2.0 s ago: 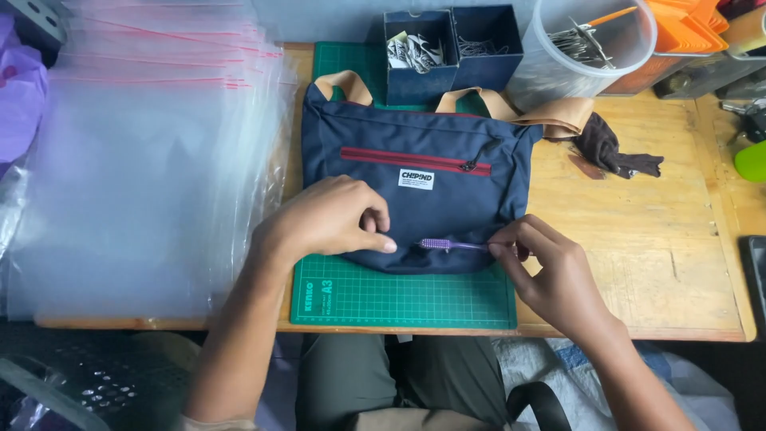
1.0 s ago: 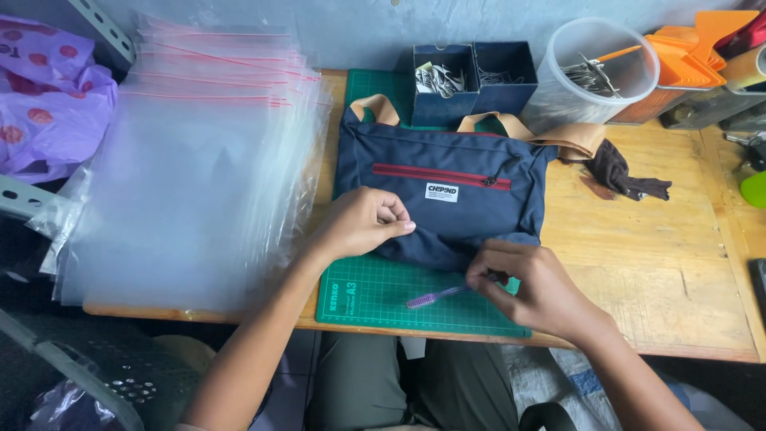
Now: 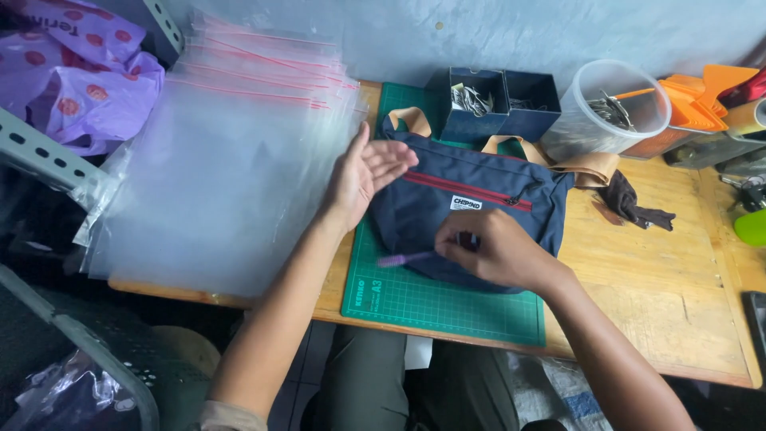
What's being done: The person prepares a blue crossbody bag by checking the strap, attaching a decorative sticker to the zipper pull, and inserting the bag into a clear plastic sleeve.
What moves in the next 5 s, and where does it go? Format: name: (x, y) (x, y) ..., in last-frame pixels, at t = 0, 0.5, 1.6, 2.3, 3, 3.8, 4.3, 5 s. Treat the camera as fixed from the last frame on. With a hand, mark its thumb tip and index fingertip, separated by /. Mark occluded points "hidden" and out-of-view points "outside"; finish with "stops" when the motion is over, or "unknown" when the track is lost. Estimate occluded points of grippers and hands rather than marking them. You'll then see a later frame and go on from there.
navy crossbody bag with red zippers and tan strap: (467, 211) (469, 208) (497, 199) (474, 241) (477, 241) (486, 233) (481, 235) (479, 230)
purple toothbrush: (433, 253) (414, 171) (482, 58) (474, 142) (469, 196) (448, 168) (469, 205) (451, 278)
left hand: (367, 120)/(407, 145) (357, 150)/(370, 142) (401, 133)/(425, 125) (412, 149)/(388, 139) (402, 192)/(410, 171) (385, 177)/(406, 137) (399, 182)/(404, 169) (404, 184)/(408, 176)
right hand: (437, 252)/(441, 247) (420, 170)/(425, 166) (464, 110)/(458, 113) (570, 161)/(569, 163) (481, 201)/(478, 199) (457, 178)/(456, 172) (480, 207)/(476, 203) (461, 267)/(461, 271)

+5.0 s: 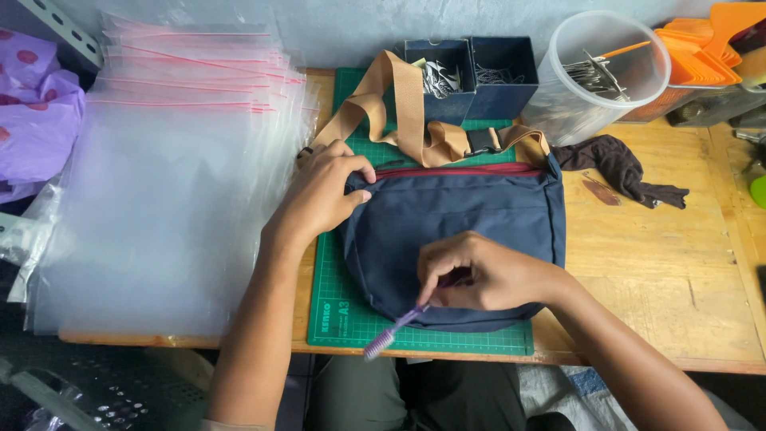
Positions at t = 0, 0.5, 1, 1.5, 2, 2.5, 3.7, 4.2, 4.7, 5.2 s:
navy crossbody bag with red zippers and tan strap: (452, 244) (456, 242) (453, 240) (453, 238) (451, 239) (448, 241) (450, 245) (393, 225) (398, 221) (420, 268)
purple toothbrush: (419, 310) (431, 252) (492, 247) (570, 218) (598, 232) (641, 203) (661, 220) stops
left hand: (364, 196)/(368, 186) (368, 194)/(368, 184) (408, 218)/(406, 190) (454, 289)/(457, 190) (448, 292)/(459, 191) (435, 294)/(456, 193) (505, 257)/(472, 137) (371, 180)/(386, 142) (307, 100)/(342, 98) (364, 175)/(357, 175)
right hand: (427, 301)/(426, 309) (446, 249)/(442, 256) (510, 253)/(502, 249) (584, 224)/(581, 225) (618, 234)/(613, 238) (650, 213)/(651, 202) (529, 185)/(577, 116) (498, 166)/(483, 227) (487, 174)/(487, 161) (496, 172)/(506, 183)

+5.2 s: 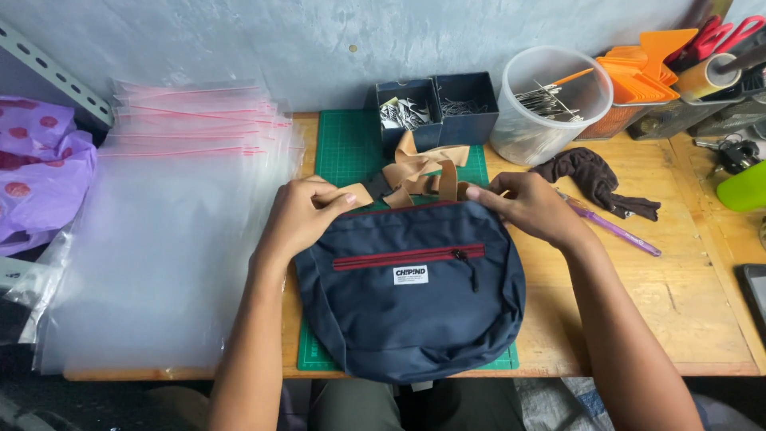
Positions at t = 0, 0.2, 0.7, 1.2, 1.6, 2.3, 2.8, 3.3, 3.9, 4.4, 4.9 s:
navy crossbody bag with red zippers and tan strap: (409, 287) (407, 297) (404, 324) (397, 325) (400, 313) (407, 311) (406, 310) (406, 310) (407, 311) (408, 311) (410, 317)
left hand: (351, 203)/(345, 204) (354, 216)/(340, 209) (309, 208)/(315, 149) (242, 156)/(226, 158) (206, 165)/(215, 151) (197, 157)/(208, 149) (200, 156)/(194, 162) (210, 157)/(208, 160) (238, 154)/(234, 147) (223, 165)/(224, 145) (360, 212)/(374, 168)
right hand: (471, 192)/(483, 202) (467, 204)/(464, 185) (487, 221)/(478, 191) (509, 193)/(518, 187) (535, 175)/(522, 168) (510, 168)/(510, 166) (514, 154)/(527, 165) (518, 162)/(518, 165) (519, 161)/(519, 167) (515, 180)/(510, 177) (463, 218)/(458, 180)

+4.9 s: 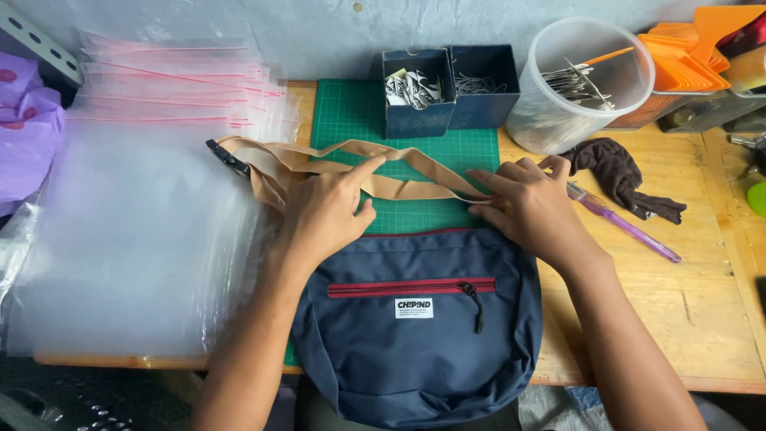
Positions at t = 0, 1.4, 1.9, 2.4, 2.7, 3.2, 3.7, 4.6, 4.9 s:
navy crossbody bag with red zippers and tan strap: (414, 322) (427, 311) (423, 308) (432, 307) (434, 304) (434, 303) (433, 291) stops
left hand: (365, 207)/(382, 159) (386, 214)/(401, 195) (362, 194)/(345, 195) (391, 190)/(388, 189) (388, 195)/(378, 191) (368, 180)/(359, 189) (376, 190)/(364, 187) (370, 183)/(369, 178) (370, 180)/(378, 188)
right hand: (476, 217)/(474, 174) (426, 162)/(408, 169) (456, 221)/(461, 182) (489, 174)/(491, 164) (491, 174)/(490, 162) (463, 197)/(470, 180) (471, 183)/(478, 175) (458, 200)/(458, 177) (458, 194)/(463, 181)

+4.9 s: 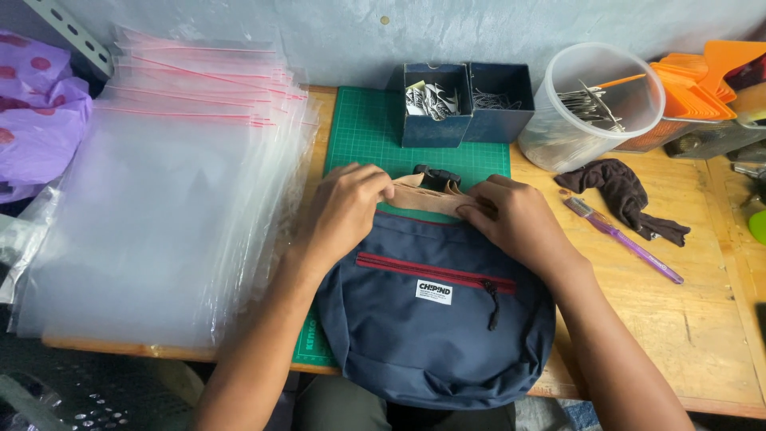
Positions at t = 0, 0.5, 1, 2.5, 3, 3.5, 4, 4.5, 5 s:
navy crossbody bag with red zippers and tan strap: (434, 305) (436, 307) (439, 312) (426, 270) (419, 267) (410, 263) (404, 268) (404, 264) (408, 263)
left hand: (378, 193)/(386, 201) (404, 232)/(404, 223) (416, 225)/(407, 219) (372, 189)/(363, 193) (370, 179)/(357, 190) (473, 204)/(486, 172) (497, 222)/(500, 214) (493, 217)/(489, 207) (499, 213)/(491, 202)
right hand: (464, 212)/(470, 199) (451, 215)/(447, 187) (459, 239)/(453, 231) (477, 198)/(478, 193) (477, 187)/(473, 184) (511, 197)/(513, 192) (513, 209)/(510, 198) (521, 204)/(519, 194) (511, 206)/(507, 192)

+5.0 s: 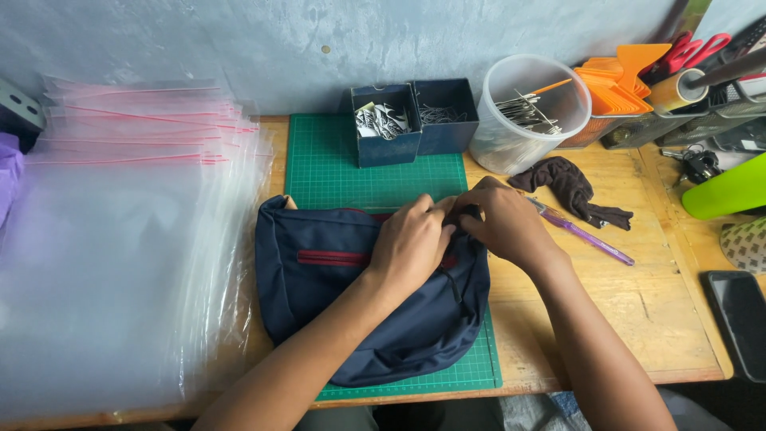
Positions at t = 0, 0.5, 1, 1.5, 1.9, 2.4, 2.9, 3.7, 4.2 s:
left hand: (451, 229)/(443, 219) (452, 231)/(444, 220) (454, 229)/(443, 218) (453, 234)/(443, 220) (451, 233)/(442, 223) (451, 233)/(441, 225) (457, 212)/(447, 212) (449, 205)/(446, 210) (456, 204)/(456, 202)
right hand: (463, 221)/(458, 207) (455, 215)/(459, 207) (456, 220)/(457, 212) (456, 216)/(460, 215) (450, 219)/(455, 212) (460, 215)/(461, 205) (448, 200)/(447, 196) (436, 115)/(440, 106) (448, 74)/(451, 71)

